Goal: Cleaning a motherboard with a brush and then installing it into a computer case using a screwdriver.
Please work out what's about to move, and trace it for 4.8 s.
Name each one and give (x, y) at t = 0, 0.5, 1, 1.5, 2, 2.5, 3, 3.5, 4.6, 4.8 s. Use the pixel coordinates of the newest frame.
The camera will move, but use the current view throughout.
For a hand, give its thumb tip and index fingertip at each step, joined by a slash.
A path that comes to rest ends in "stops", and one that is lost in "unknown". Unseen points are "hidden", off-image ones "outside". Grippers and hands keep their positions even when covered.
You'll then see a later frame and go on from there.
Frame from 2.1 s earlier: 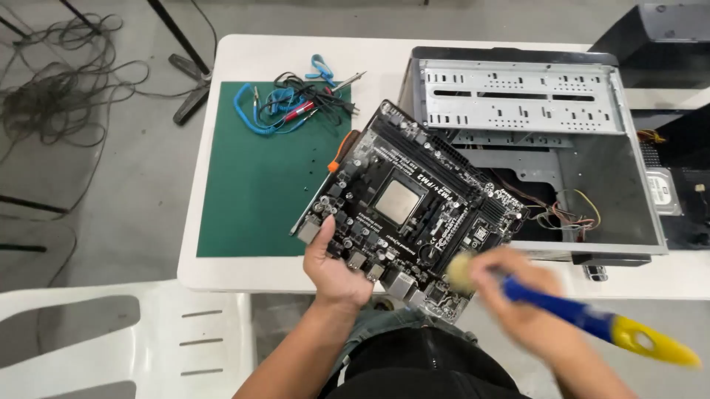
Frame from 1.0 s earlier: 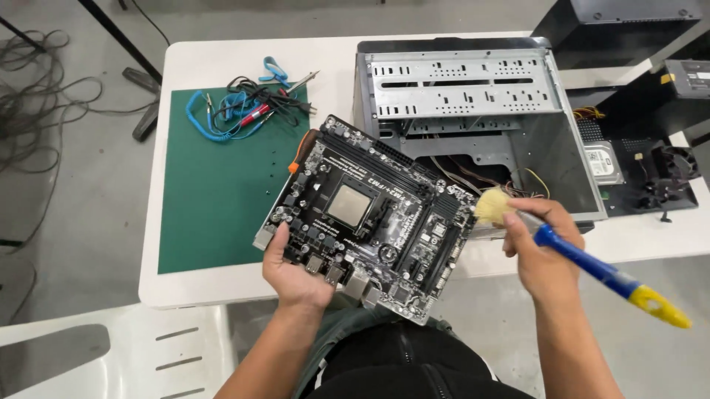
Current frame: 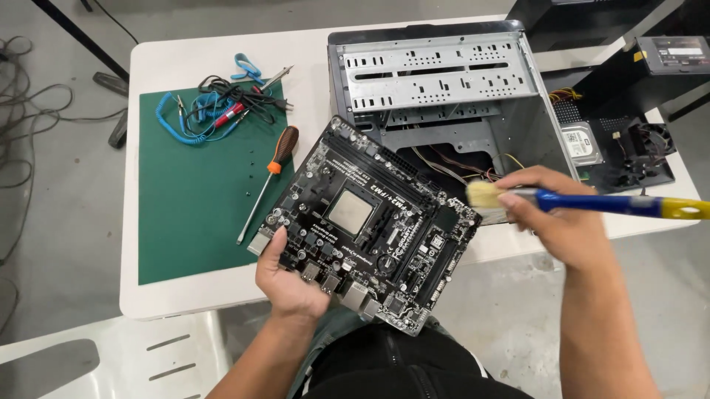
black motherboard: (368, 225) (371, 220) (365, 218) (364, 222) (371, 225) (392, 232) (413, 231) (429, 228) (402, 215) (405, 220)
blue and yellow paintbrush: (593, 203) (538, 220) (520, 250) (520, 273) (553, 239) (491, 167) (492, 123) (484, 165) (499, 213) (535, 222)
left hand: (285, 232)/(293, 224) (295, 229)/(296, 221) (291, 231)/(292, 223) (291, 230)/(300, 222) (293, 232)/(300, 226) (310, 236)/(317, 220) (335, 225)/(342, 216) (354, 217)/(360, 214) (328, 224)/(323, 218) (330, 234)/(328, 228)
right hand: (497, 204)/(494, 195) (470, 233)/(480, 223) (447, 256)/(443, 245) (451, 252)/(443, 248) (463, 207)/(475, 203) (439, 184)/(452, 191) (430, 155)/(434, 158) (393, 194)/(383, 189) (414, 203)/(409, 209) (428, 191)/(414, 192)

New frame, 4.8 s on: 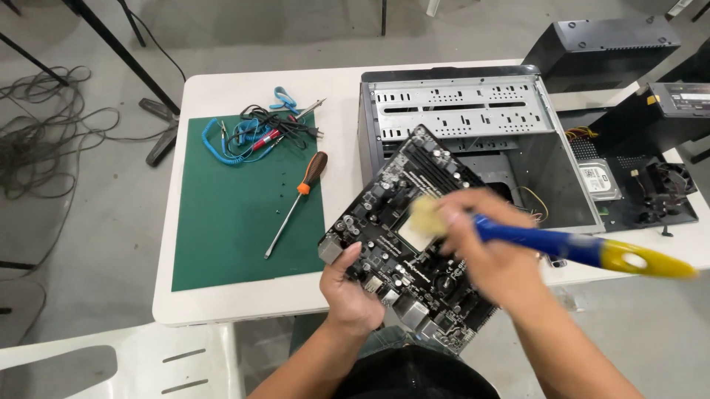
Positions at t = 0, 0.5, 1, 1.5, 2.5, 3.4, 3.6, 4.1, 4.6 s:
black motherboard: (426, 241) (441, 247) (420, 234) (429, 258) (421, 255) (402, 251) (382, 240) (388, 243) (379, 238)
blue and yellow paintbrush: (549, 242) (507, 254) (442, 211) (450, 247) (417, 211) (497, 137) (507, 145) (516, 82) (444, 42)
left hand: (355, 250)/(354, 245) (366, 260)/(372, 257) (354, 257)/(356, 256) (382, 261)/(364, 227) (366, 277)/(359, 247) (322, 267)/(333, 257) (304, 265)/(308, 255) (298, 261)/(302, 240) (293, 252)/(290, 253)
right hand: (452, 211)/(439, 211) (394, 264)/(401, 243) (377, 239)/(383, 241) (359, 271)/(339, 253) (375, 239)/(358, 233) (433, 168)/(423, 164) (473, 184)/(469, 188) (441, 125)/(422, 125) (383, 85)/(376, 92)

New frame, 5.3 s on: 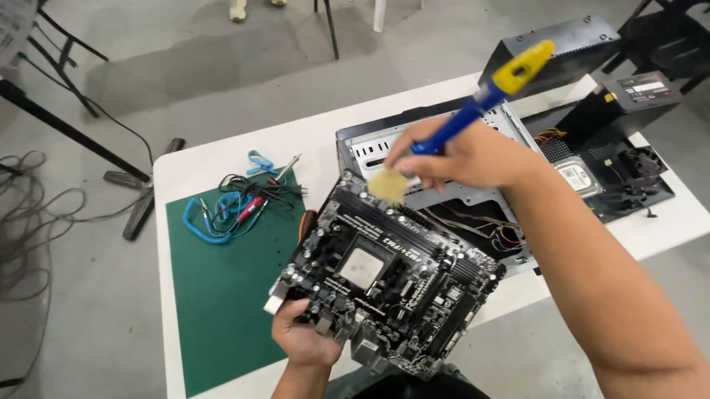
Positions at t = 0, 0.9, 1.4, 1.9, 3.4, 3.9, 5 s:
black motherboard: (386, 277) (394, 282) (350, 266) (319, 257) (271, 225) (262, 231) (278, 262)
blue and yellow paintbrush: (461, 120) (371, 154) (338, 172) (305, 211) (402, 256) (449, 310) (460, 321)
left hand: (302, 299)/(301, 312) (317, 305)/(318, 310) (274, 305)/(278, 308) (258, 314)/(258, 288) (212, 292)/(217, 278) (205, 306)/(208, 291) (205, 334)/(205, 314)
right hand: (401, 170)/(389, 168) (344, 201)/(332, 198) (318, 210)/(339, 220) (256, 240)/(256, 236) (347, 261)/(375, 278) (381, 293)/(391, 301) (396, 310)/(401, 331)

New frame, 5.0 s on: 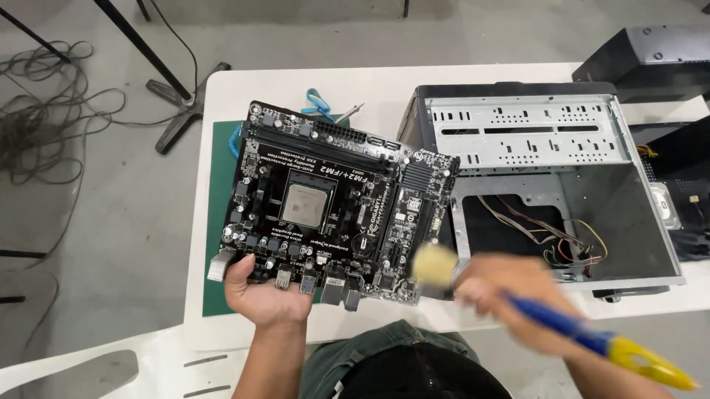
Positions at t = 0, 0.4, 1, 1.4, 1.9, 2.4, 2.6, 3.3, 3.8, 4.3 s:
black motherboard: (337, 206) (329, 212) (337, 208) (359, 215) (366, 223) (367, 223) (365, 221) (375, 214) (373, 201) (343, 167)
blue and yellow paintbrush: (551, 319) (540, 309) (472, 307) (476, 320) (498, 303) (508, 283) (472, 317) (433, 331) (430, 261) (404, 247)
left hand: (253, 259)/(253, 239) (248, 261)/(246, 247) (263, 266)/(260, 268) (283, 268)/(278, 264) (292, 272)/(287, 259) (295, 273)/(290, 271) (294, 269)/(289, 264) (313, 263)/(313, 249) (311, 245)/(315, 219) (297, 222)/(302, 225)
right hand: (473, 288)/(470, 311) (461, 271)/(467, 295) (404, 280)/(419, 305) (401, 294)/(409, 316) (423, 276)/(414, 291) (448, 229)/(446, 248) (396, 292)/(398, 322) (350, 309)/(349, 305) (359, 244)/(360, 241) (330, 240)/(351, 271)

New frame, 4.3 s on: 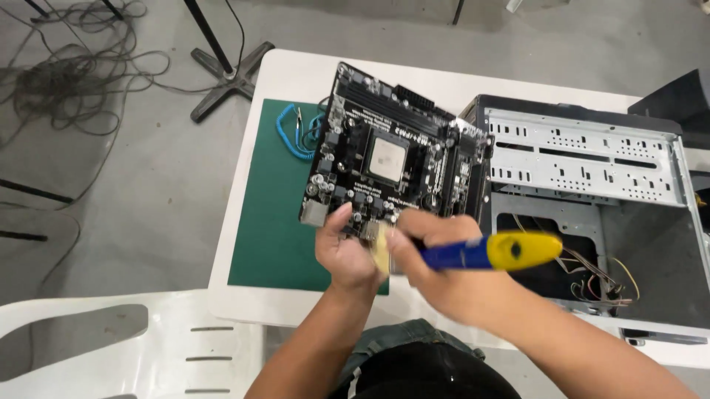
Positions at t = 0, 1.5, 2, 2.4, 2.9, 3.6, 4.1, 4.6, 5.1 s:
black motherboard: (399, 166) (395, 171) (385, 172) (379, 174) (382, 179) (373, 180) (375, 185) (390, 187) (398, 191)
blue and yellow paintbrush: (466, 255) (498, 219) (513, 253) (435, 337) (430, 339) (443, 322) (466, 323) (463, 329) (471, 343)
left hand: (344, 213)/(349, 216) (333, 214)/(343, 185) (332, 209)/(339, 180) (307, 190)/(326, 171) (307, 195)/(330, 174) (301, 197)/(323, 174) (317, 208)/(338, 175) (323, 203)/(346, 175) (331, 205)/(358, 178)
right hand: (391, 235)/(407, 269) (421, 217)/(424, 249) (424, 232)/(426, 254) (406, 287)/(419, 301) (400, 295)/(408, 282) (410, 267)/(428, 234) (420, 256)/(431, 250) (436, 266)/(434, 255) (448, 300)/(425, 266)

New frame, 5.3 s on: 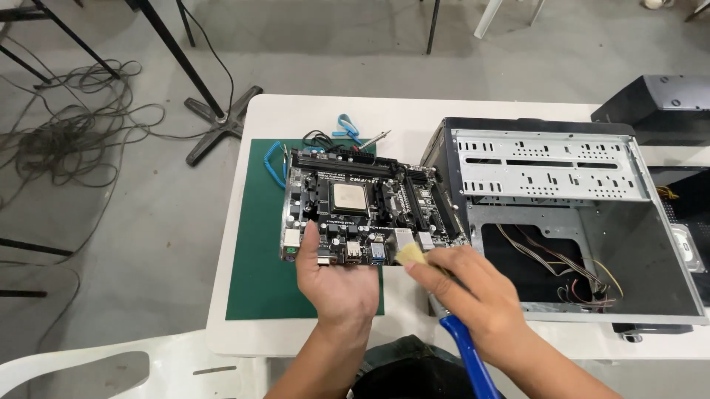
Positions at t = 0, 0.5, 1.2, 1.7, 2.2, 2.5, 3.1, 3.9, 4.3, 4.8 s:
black motherboard: (374, 206) (377, 212) (385, 213) (385, 212) (386, 215) (373, 210) (370, 204) (364, 209) (367, 219) (375, 215)
blue and yellow paintbrush: (456, 331) (478, 334) (459, 343) (456, 337) (473, 338) (599, 298) (540, 309) (474, 355) (508, 307) (493, 313)
left hand: (312, 227)/(335, 201) (314, 228)/(334, 205) (321, 222)/(347, 197) (318, 218)/(346, 196) (316, 223)/(335, 202) (300, 227)/(312, 207) (291, 227)/(301, 215) (282, 238)/(291, 222) (288, 246)/(298, 230) (292, 244)/(301, 226)
right hand: (431, 282)/(414, 265) (437, 274)/(435, 260) (428, 299)/(412, 282) (429, 302)/(414, 285) (427, 301)/(435, 294) (479, 261)/(470, 256) (470, 285)/(455, 291) (411, 341)/(410, 332) (437, 286)/(442, 279) (424, 309)/(428, 297)

